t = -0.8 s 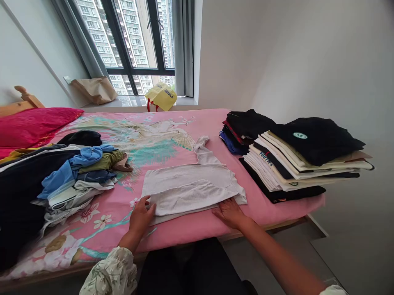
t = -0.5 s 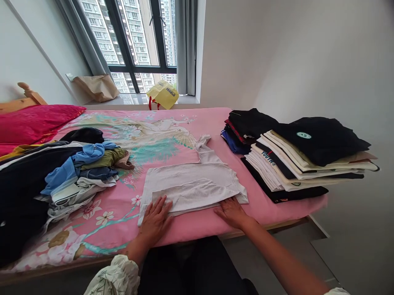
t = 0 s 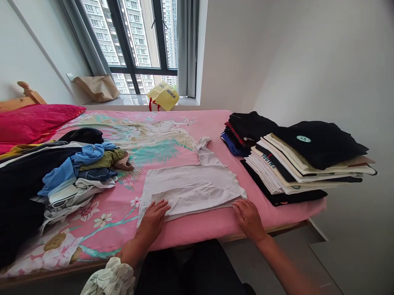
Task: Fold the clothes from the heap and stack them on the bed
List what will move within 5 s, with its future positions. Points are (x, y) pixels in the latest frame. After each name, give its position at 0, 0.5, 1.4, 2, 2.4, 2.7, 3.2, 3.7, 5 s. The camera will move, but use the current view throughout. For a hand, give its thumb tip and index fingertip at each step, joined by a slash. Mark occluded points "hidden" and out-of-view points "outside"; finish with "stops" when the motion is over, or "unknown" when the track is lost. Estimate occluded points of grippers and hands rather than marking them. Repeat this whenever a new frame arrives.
light gray long-sleeved shirt: (192, 188) (192, 186) (191, 187) (190, 198) (190, 203) (192, 204) (191, 202) (192, 199) (191, 192)
left hand: (165, 212)/(173, 207) (177, 205)/(176, 193) (146, 222)/(162, 209) (134, 234)/(155, 221) (150, 252)/(167, 225) (166, 261)/(182, 233) (177, 223)/(178, 207) (174, 222)/(172, 205) (150, 180)/(149, 179)
right hand: (232, 207)/(229, 203) (205, 197)/(210, 184) (238, 205)/(225, 198) (243, 219)/(226, 211) (227, 234)/(213, 219) (209, 253)/(196, 231) (191, 226)/(190, 208) (194, 220)/(195, 204) (205, 146)/(209, 144)

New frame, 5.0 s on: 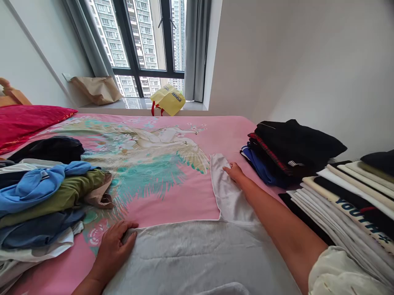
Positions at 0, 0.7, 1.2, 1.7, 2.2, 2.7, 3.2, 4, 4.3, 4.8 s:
light gray long-sleeved shirt: (206, 258) (209, 293) outside outside outside outside outside outside outside outside
left hand: (135, 233)/(136, 227) (136, 233)/(137, 228) outside/(111, 293) outside outside outside outside/(142, 280) outside outside outside
right hand: (223, 167)/(227, 163) (241, 158)/(242, 156) outside unknown

